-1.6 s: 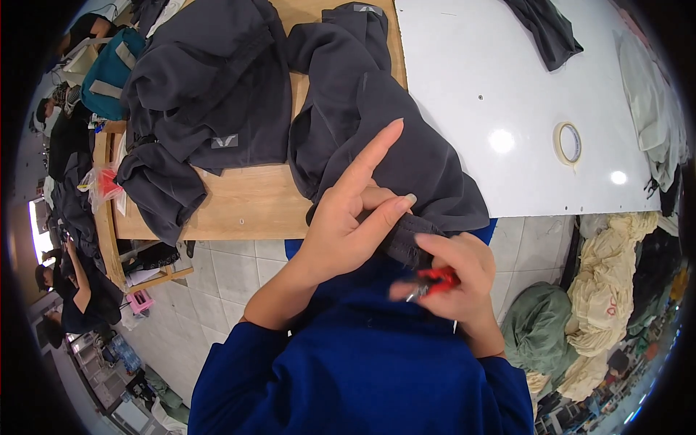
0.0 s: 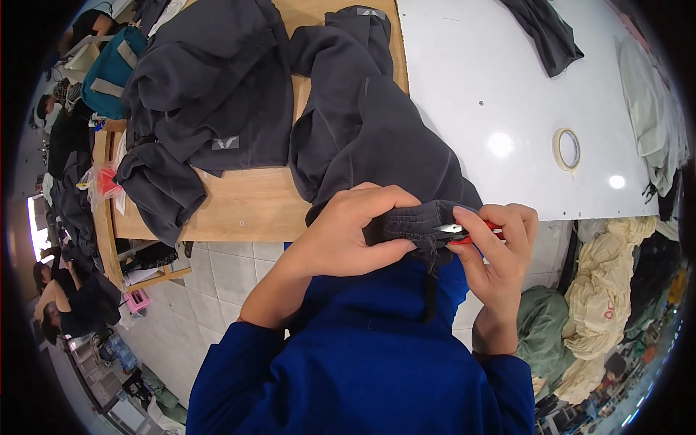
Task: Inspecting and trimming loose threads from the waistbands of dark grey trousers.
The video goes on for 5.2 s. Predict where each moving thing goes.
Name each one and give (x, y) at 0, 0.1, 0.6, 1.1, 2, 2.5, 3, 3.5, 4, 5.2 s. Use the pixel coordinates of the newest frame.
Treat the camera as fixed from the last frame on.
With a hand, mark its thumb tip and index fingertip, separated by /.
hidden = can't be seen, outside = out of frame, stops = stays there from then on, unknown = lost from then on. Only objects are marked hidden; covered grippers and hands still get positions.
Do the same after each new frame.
red thread snips: (468, 233) (467, 236) (459, 240) (448, 275) (448, 278) (471, 260) (454, 257) (413, 305) (432, 315) (451, 250)
left hand: (407, 247)/(416, 215) (408, 249)/(418, 216) (405, 254)/(419, 221) (417, 253)/(420, 222) (407, 235)/(414, 215) (398, 233)/(414, 225) (405, 237)/(417, 232) (410, 232)/(419, 226) (408, 224)/(416, 219) (418, 230)/(420, 219)
right hand: (451, 245)/(458, 213) (450, 247)/(457, 216) (447, 250)/(442, 224) (426, 244)/(440, 223) (421, 234)/(438, 222) (441, 297)/(469, 236) (433, 273)/(458, 243) (416, 307)/(429, 274) (407, 278)/(409, 265) (439, 261)/(445, 236)

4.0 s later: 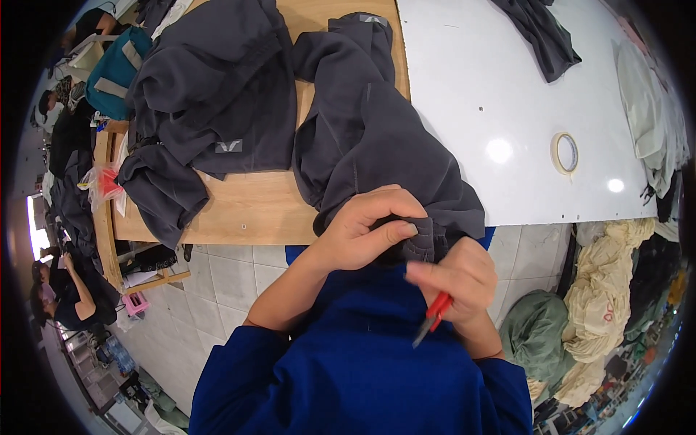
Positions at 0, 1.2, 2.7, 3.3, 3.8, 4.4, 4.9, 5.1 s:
red thread snips: (434, 315) (452, 251) (454, 258) (456, 259) (449, 259) (437, 331) (450, 267) (449, 266)
right hand: (409, 279)/(412, 266) (441, 262)/(447, 237) (441, 269)/(453, 242) (444, 269)/(451, 245) (439, 271)/(449, 245) (409, 293)/(416, 283) (433, 280)/(452, 248) (435, 275)/(450, 244)

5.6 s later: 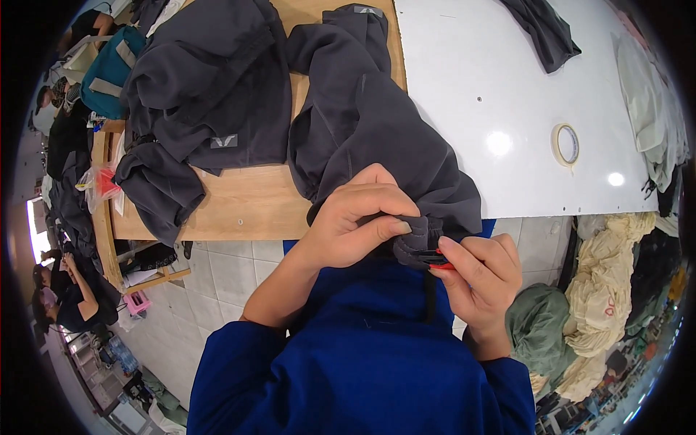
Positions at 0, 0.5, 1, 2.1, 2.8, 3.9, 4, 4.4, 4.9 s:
dark grey trousers: (378, 141) (379, 140) (376, 141) (374, 140) (375, 143) (372, 125) (370, 125) (369, 130) (366, 134)
red thread snips: (440, 259) (416, 326) (454, 289) (442, 279) (443, 276) (447, 245) (446, 241) (461, 243) (463, 245)
left hand: (405, 231)/(413, 219) (408, 223)/(415, 211) (405, 213)/(412, 200) (411, 206)/(416, 198) (410, 208)/(414, 200) (405, 212)/(397, 144) (408, 214)/(387, 129) (410, 219)/(397, 134) (409, 223)/(402, 139)
right hand: (431, 268)/(441, 241) (390, 318)/(407, 286) (418, 267)/(428, 251) (443, 250)/(439, 228) (440, 236)/(443, 222) (434, 262)/(435, 226) (434, 261)/(433, 227) (432, 263)/(428, 237) (433, 263)/(427, 242)

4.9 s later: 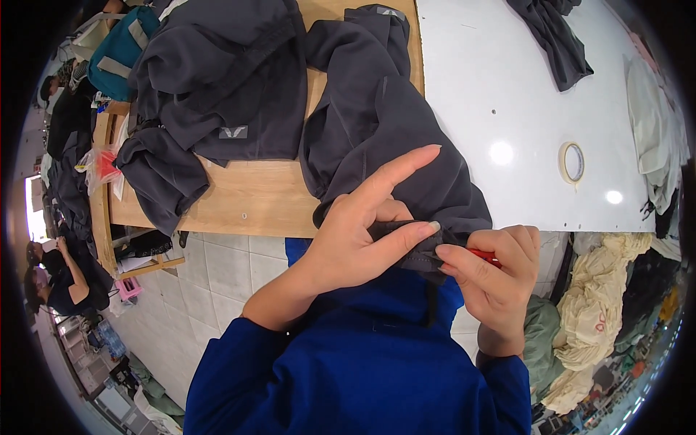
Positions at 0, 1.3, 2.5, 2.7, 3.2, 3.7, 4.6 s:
dark grey trousers: (389, 139) (408, 143) (391, 132) (391, 134) (393, 135) (393, 135) (390, 146)
red thread snips: (474, 256) (468, 251) (461, 262) (461, 264) (461, 263) (459, 260) (453, 295)
left hand: (424, 231)/(425, 148) (418, 245)/(389, 119) (421, 250)/(410, 134) (420, 251)/(411, 134) (419, 249)/(415, 134) (419, 248)/(417, 135) (422, 245)/(432, 154)
right hand: (443, 271)/(441, 251) (443, 265)/(455, 224) (454, 274)/(456, 247) (454, 274)/(457, 250) (455, 275)/(461, 247) (455, 271)/(459, 244) (449, 270)/(445, 253)

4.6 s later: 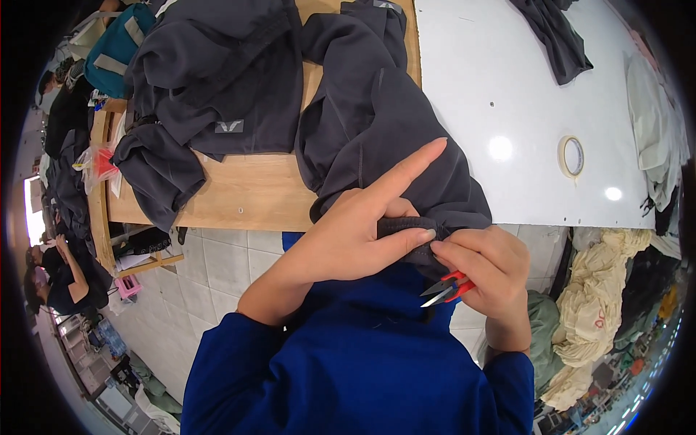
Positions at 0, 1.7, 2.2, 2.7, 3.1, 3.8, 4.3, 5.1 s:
dark grey trousers: (386, 136) (381, 138) (380, 134) (384, 130) (382, 131) (388, 148) (379, 133) (376, 125)
red thread snips: (451, 288) (443, 292) (434, 313) (474, 285) (465, 243) (503, 235) (491, 204) (462, 228)
left hand: (419, 237)/(428, 144) (419, 243)/(432, 151) (415, 226)/(422, 144) (404, 215)/(406, 139) (404, 202)/(410, 139) (384, 232)/(391, 215) (337, 135)/(366, 125) (347, 158)/(365, 139)
right hand: (447, 263)/(443, 245) (455, 265)/(451, 251) (438, 276)/(431, 257) (449, 265)/(446, 242) (451, 230)/(441, 212) (476, 227)/(467, 236) (444, 206)/(469, 209) (426, 213)/(427, 212)

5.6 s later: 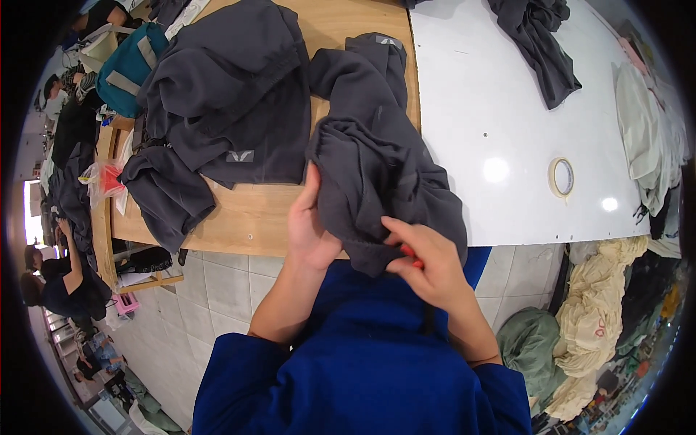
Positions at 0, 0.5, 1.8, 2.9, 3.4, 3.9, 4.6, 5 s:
dark grey trousers: (383, 161) (452, 84) (392, 175) (402, 163) (402, 160) (378, 160) (385, 155) (385, 152)
red thread snips: (412, 256) hidden (487, 218) (462, 229) (462, 233) (469, 190) (394, 229) (399, 221)
left hand: (306, 169)/(348, 152) (322, 11)/outside (401, 181)/(406, 169) (409, 184)/(394, 128) (407, 189)/(383, 122) (357, 98)/(366, 84) (351, 182)/(353, 187) (362, 183)/(354, 167)
right hand: (397, 256)/(387, 230) (591, 180)/(590, 169) (470, 210)/(465, 213) (441, 231)/(453, 214) (445, 226)/(456, 217) (471, 198)/(468, 182) (386, 230)/(387, 208) (395, 221)/(401, 203)

